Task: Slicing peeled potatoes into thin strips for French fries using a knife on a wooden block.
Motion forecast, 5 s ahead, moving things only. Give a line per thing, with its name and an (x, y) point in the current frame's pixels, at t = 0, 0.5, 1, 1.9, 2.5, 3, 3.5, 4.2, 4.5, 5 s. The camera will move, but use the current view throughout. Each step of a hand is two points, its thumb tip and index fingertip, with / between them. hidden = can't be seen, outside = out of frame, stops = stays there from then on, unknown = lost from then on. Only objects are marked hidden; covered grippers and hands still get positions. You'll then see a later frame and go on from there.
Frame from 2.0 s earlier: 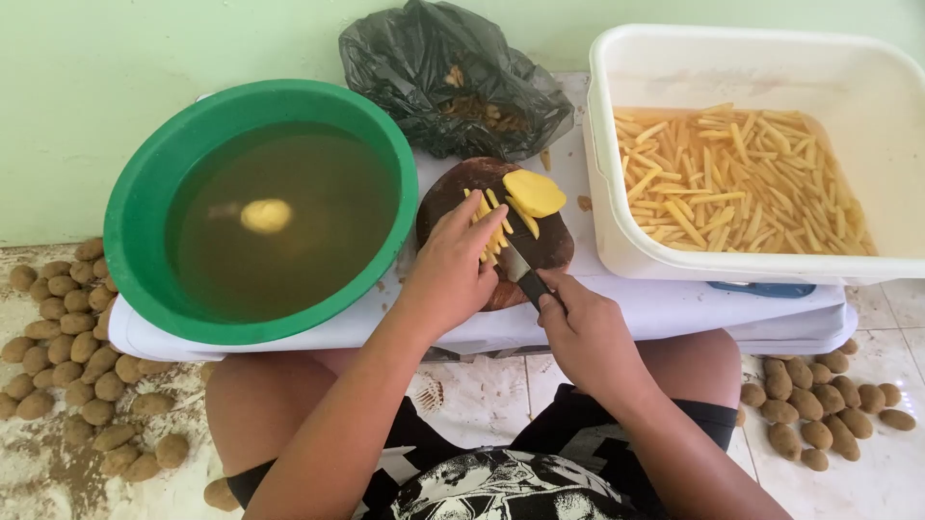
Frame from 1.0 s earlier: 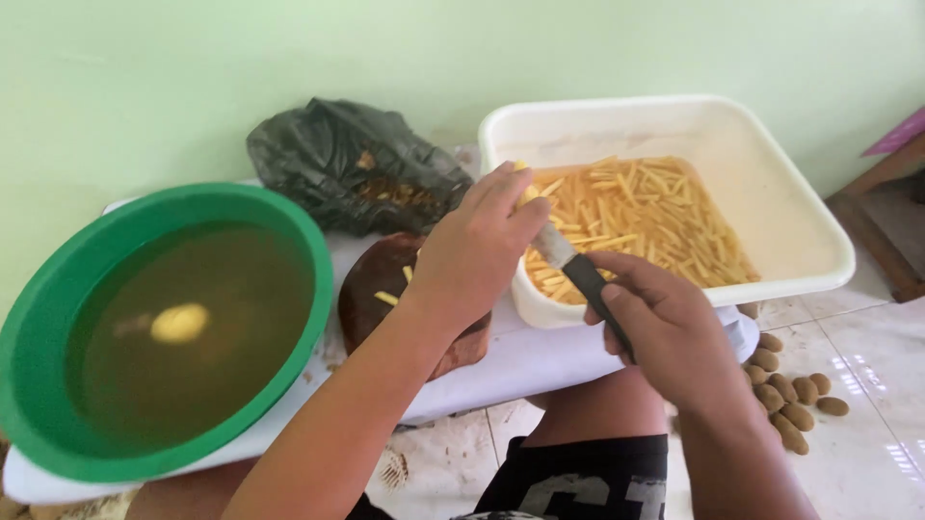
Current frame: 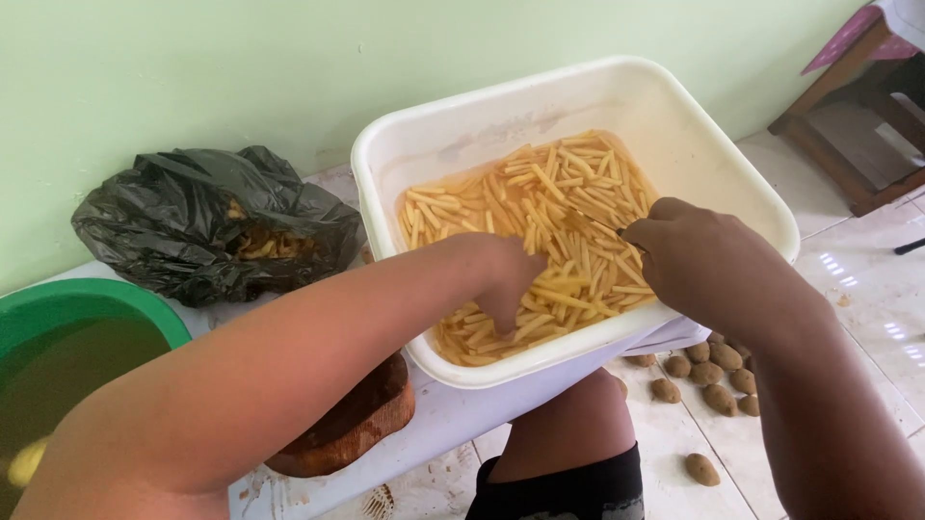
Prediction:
black-handled kitchen knife: (613, 234) (636, 234) (646, 195) (658, 199) (663, 191) (663, 190) (668, 191) (689, 172) (679, 180) (671, 188)
white plastic tub of potato strips: (568, 224) (561, 229) (560, 229) (566, 232) (565, 228) (566, 227) (575, 229) (598, 196) (592, 203) (575, 216)
few leftover potato strips: (314, 396) (314, 396) (314, 396) (314, 396) (314, 396) hidden hidden (338, 361) (349, 378) (360, 371)
left hand: (507, 343)/(541, 263) (527, 207)/(544, 220) (492, 315)/(538, 269) (516, 362)/(555, 265) (496, 232)/(547, 211) (536, 305)/(576, 284) (513, 231)/(496, 234) (276, 401)/(333, 366) (297, 403)/(304, 415) (315, 406)/(310, 416)
right hand: (657, 251)/(654, 278) (700, 243)/(668, 239) (690, 209)/(668, 189) (714, 216)/(692, 181) (719, 214)/(699, 175) (716, 207)/(699, 171) (719, 210)/(705, 174) (739, 188)/(731, 153) (723, 193)/(719, 159) (722, 202)/(710, 170)

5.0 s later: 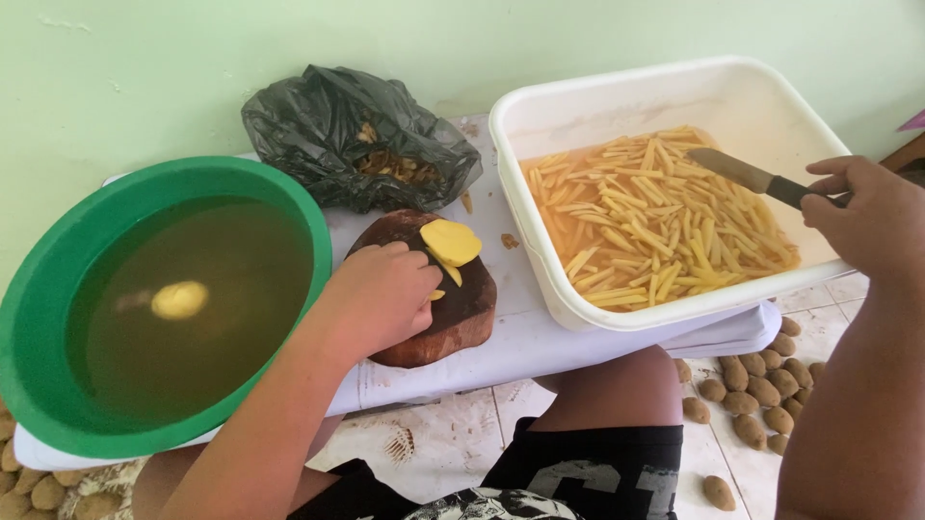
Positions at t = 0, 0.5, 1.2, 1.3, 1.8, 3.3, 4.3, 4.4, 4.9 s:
black-handled kitchen knife: (766, 183) (767, 182) (775, 180) (775, 180) (815, 141) (437, 324) (450, 315) (445, 315) (436, 323)
narrow potato wedge: (449, 270) (453, 274) (459, 280) (460, 281) (413, 307) stops
left hand: (414, 299)/(408, 306) (535, 204)/(563, 192) (421, 271)/(434, 295) (422, 272)/(441, 291) (413, 332)/(419, 319) (413, 319)/(410, 310) stops
right hand: (817, 201)/(810, 172) (822, 204)/(808, 172) (821, 197)/(816, 167) (820, 198)/(818, 167) (827, 206)/(856, 161) (487, 403)/(454, 345) (490, 373)/(470, 326) (487, 377)/(467, 328) (478, 386)/(454, 337)

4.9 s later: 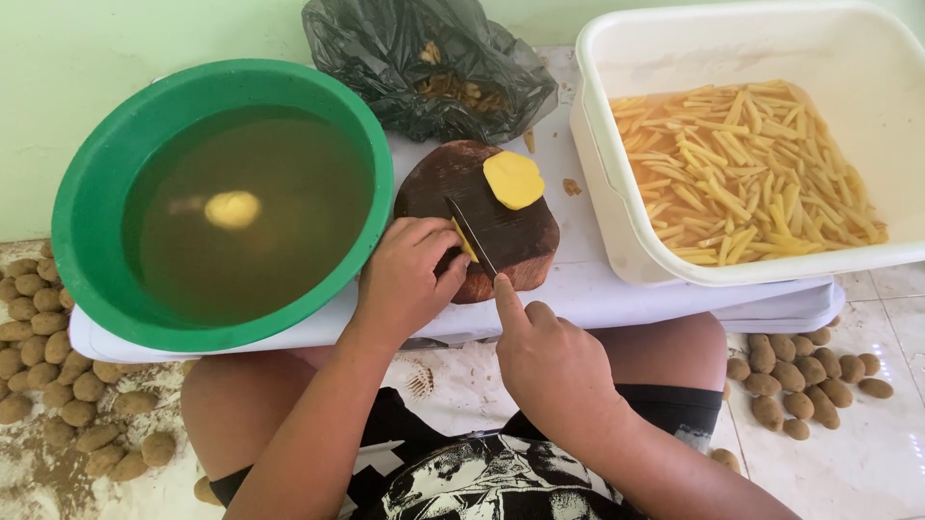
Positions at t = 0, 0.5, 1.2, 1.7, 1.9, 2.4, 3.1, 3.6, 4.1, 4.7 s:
black-handled kitchen knife: (487, 266) (488, 267) (510, 274) (511, 261) (512, 260) (540, 247) (540, 253) (546, 244) (503, 264) (483, 267)
left hand: (461, 257)/(461, 248) (469, 250)/(459, 245) (479, 250)/(468, 231) (478, 245)/(475, 236) (470, 237)/(464, 235) (464, 222)/(479, 205) (465, 209)/(472, 198) (453, 221)/(473, 229) (438, 247)/(453, 241) (458, 261)/(455, 239)
right hand: (522, 333)/(505, 281) (519, 337)/(501, 282) (537, 326)/(528, 282) (538, 316)/(529, 272) (540, 313)/(530, 272) (565, 305)/(563, 256) (591, 312)/(563, 263) (595, 304)/(575, 257) (535, 315)/(524, 271) (514, 331)/(500, 282)

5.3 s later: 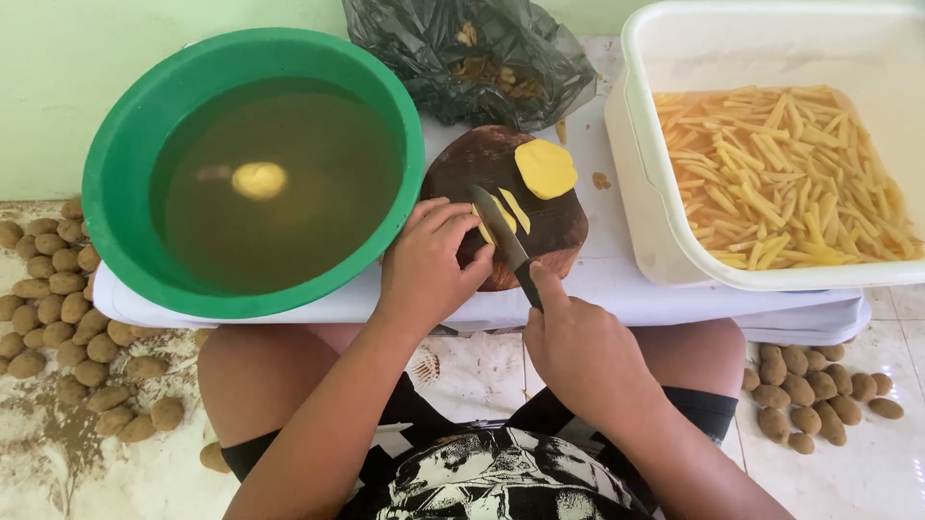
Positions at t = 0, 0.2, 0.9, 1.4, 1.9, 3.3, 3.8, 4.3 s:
black-handled kitchen knife: (517, 260) (527, 256) (545, 243) (543, 243) (547, 243) (551, 245) (534, 262) (617, 216)
small bunch of potato strips: hidden hidden (514, 214) (515, 214) (513, 214) (513, 214) (501, 220) (589, 148)
left hand: (489, 245)/(478, 224) (491, 246)/(479, 221) (520, 243)/(508, 212) (521, 244)/(509, 213) (516, 245)/(496, 197) (494, 248)/(483, 215) (501, 243)/(493, 212) (562, 171)/(589, 152)
right hand: (542, 318)/(536, 275) (561, 323)/(547, 277) (576, 300)/(560, 258) (576, 300)/(560, 260) (573, 301)/(568, 261) (581, 302)/(575, 261) (570, 314)/(560, 273) (656, 291)/(642, 236)

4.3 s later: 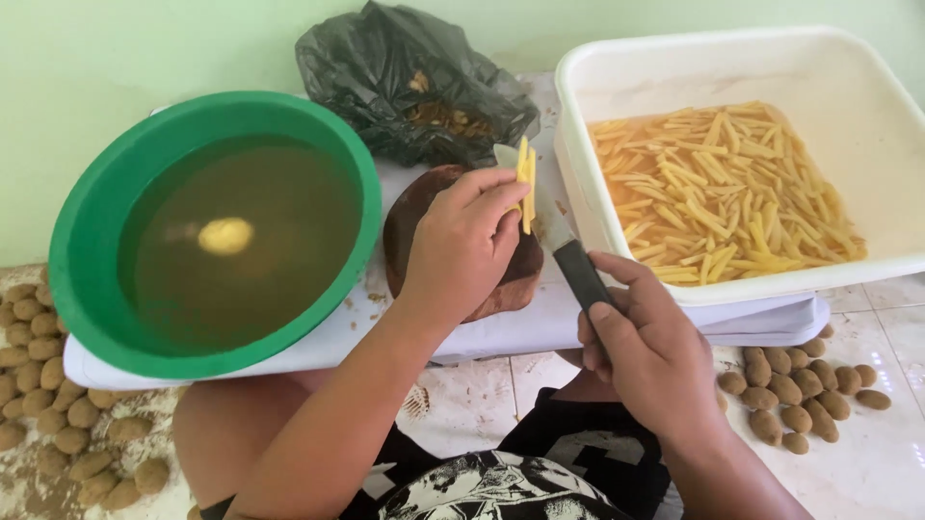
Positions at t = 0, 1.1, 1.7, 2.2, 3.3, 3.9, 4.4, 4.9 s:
black-handled kitchen knife: (562, 243) (818, 192) (850, 202) (874, 221) (853, 179) (744, 135) (738, 138) (737, 140)
stack of peeled potato slices: (493, 204) (493, 204) (498, 211) (502, 216) (531, 155) (460, 192) (444, 203) (447, 216)
single potato strip: hidden (466, 277) (578, 234) hidden hidden hidden hidden hidden
left hand: (505, 205)/(525, 187) (446, 274)/(473, 262) (570, 225)/(563, 232) (513, 250)/(506, 198) (523, 159)/(522, 123) (459, 223)/(456, 146) (456, 244)/(434, 152) (452, 232)/(440, 163)
right hand: (604, 311)/(588, 259) (834, 289)/(848, 229) (863, 302)/(879, 239) (881, 320)/(905, 261) (866, 279)/(891, 220) (781, 189)/(770, 151) (783, 191)/(760, 157) (781, 190)/(762, 154)

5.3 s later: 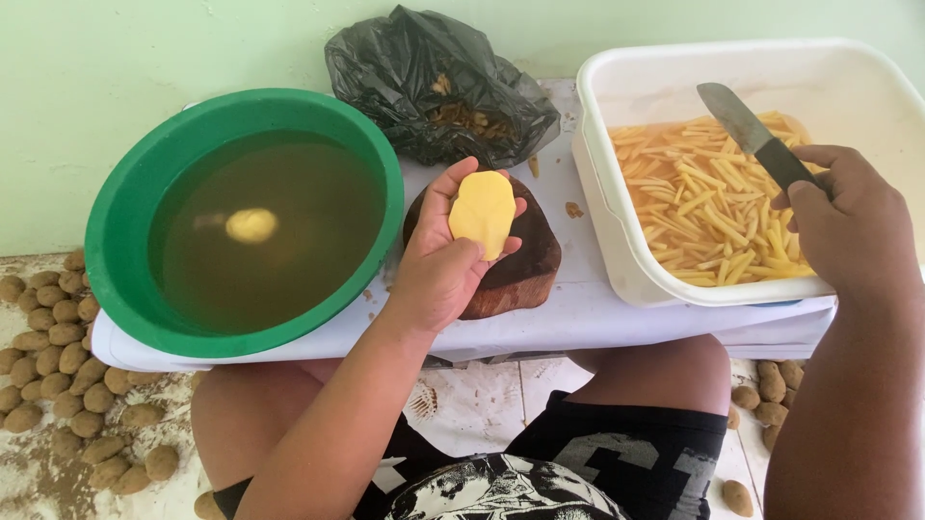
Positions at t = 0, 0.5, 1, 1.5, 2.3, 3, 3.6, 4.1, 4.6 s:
black-handled kitchen knife: (763, 146) (764, 146) (763, 149) (765, 146) (872, 106) (516, 265) (514, 269) (520, 273) (521, 265)
stack of peeled potato slices: (483, 214) (481, 216) (456, 217) (499, 253) (485, 245) stops
left hand: (482, 254)/(477, 166) (490, 262)/(470, 171) (450, 246)/(443, 175) (471, 266)/(523, 262) (493, 273)/(485, 226) (485, 263)/(487, 235) stops
right hand: (808, 197)/(792, 158) (809, 197)/(793, 159) (808, 197)/(791, 163) (809, 197)/(796, 156) (854, 195)/(881, 145) (554, 335)/(534, 285) (555, 341)/(530, 291) (549, 342)/(537, 290) (547, 331)/(538, 283)

